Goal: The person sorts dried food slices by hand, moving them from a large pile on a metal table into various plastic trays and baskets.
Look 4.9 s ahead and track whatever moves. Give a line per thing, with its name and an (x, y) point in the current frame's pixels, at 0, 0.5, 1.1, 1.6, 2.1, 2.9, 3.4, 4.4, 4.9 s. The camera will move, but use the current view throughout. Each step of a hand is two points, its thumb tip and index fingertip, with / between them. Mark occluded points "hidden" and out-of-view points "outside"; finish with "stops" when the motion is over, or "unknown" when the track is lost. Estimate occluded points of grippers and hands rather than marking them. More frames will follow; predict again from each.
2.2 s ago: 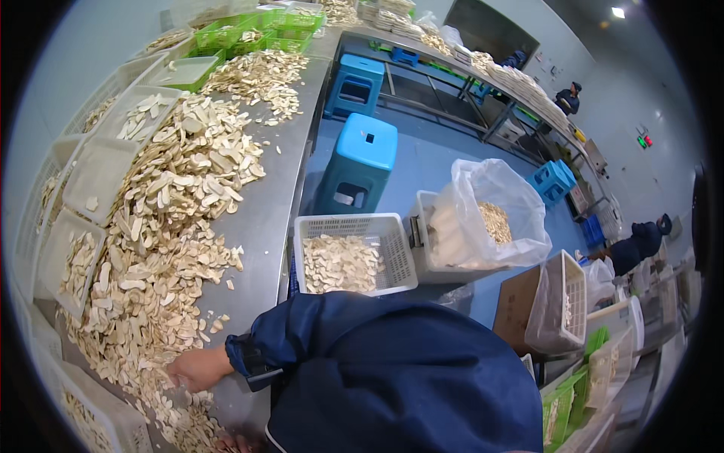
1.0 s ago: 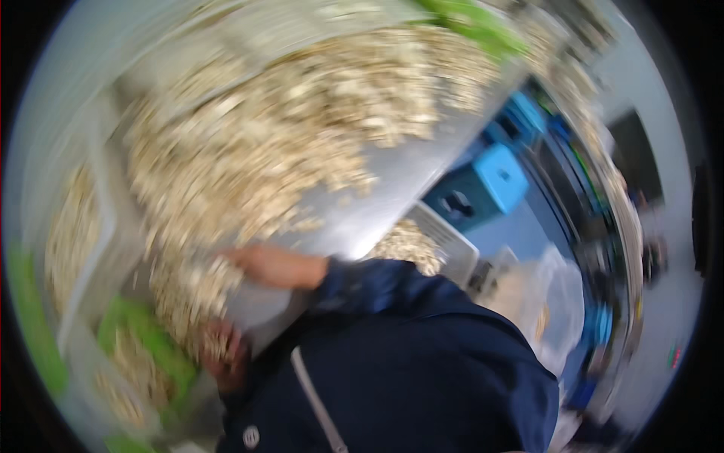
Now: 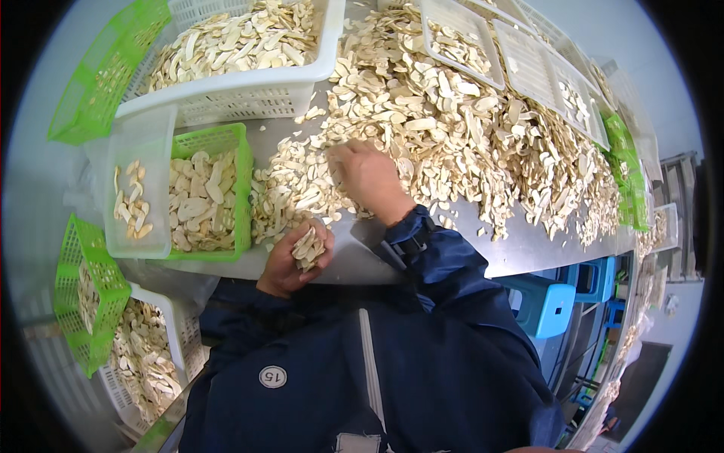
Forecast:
small bunch of dried slices: hidden (356, 152) hidden hidden (356, 187) hidden hidden hidden hidden
right hand: (339, 164)/(338, 158) (358, 151)/(351, 144) (328, 145)/(333, 141) (313, 159)/(313, 150) (361, 192)/(356, 184) (381, 143)/(379, 139) (372, 171)/(374, 163) (378, 166)/(384, 160) (373, 165)/(380, 159)

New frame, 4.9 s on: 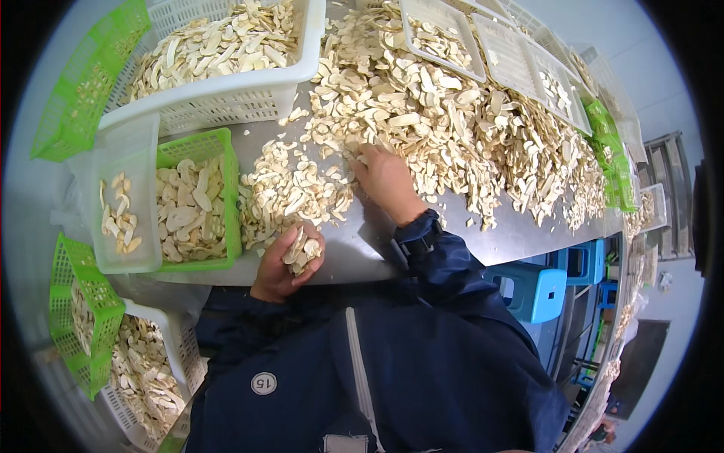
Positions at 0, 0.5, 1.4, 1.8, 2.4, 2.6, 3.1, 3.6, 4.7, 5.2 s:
handful of dried slices: (301, 250) (300, 252) (298, 251) (299, 252) (299, 252) (298, 251) (298, 253) (298, 251) (374, 184) (397, 192)
small bunch of dried slices: hidden (378, 160) (399, 167) (409, 171) (381, 176) (351, 182) (348, 189) (372, 166) (400, 188) hidden
left hand: (288, 225)/(311, 237) (288, 226)/(310, 237) (285, 225)/(308, 236) (287, 226)/(308, 239) (286, 225)/(309, 237) (285, 223)/(309, 236) (285, 225)/(309, 238) (287, 227)/(307, 238) (354, 164)/(372, 156) (386, 163)/(401, 148)
right hand: (356, 163)/(364, 156) (378, 170)/(379, 162) (327, 197)/(326, 192) (393, 167)/(395, 173) (366, 178)/(369, 169) (341, 180)/(349, 169) (339, 189)/(347, 177) (369, 168)/(372, 159) (421, 171)/(403, 156) (411, 164)/(402, 160)

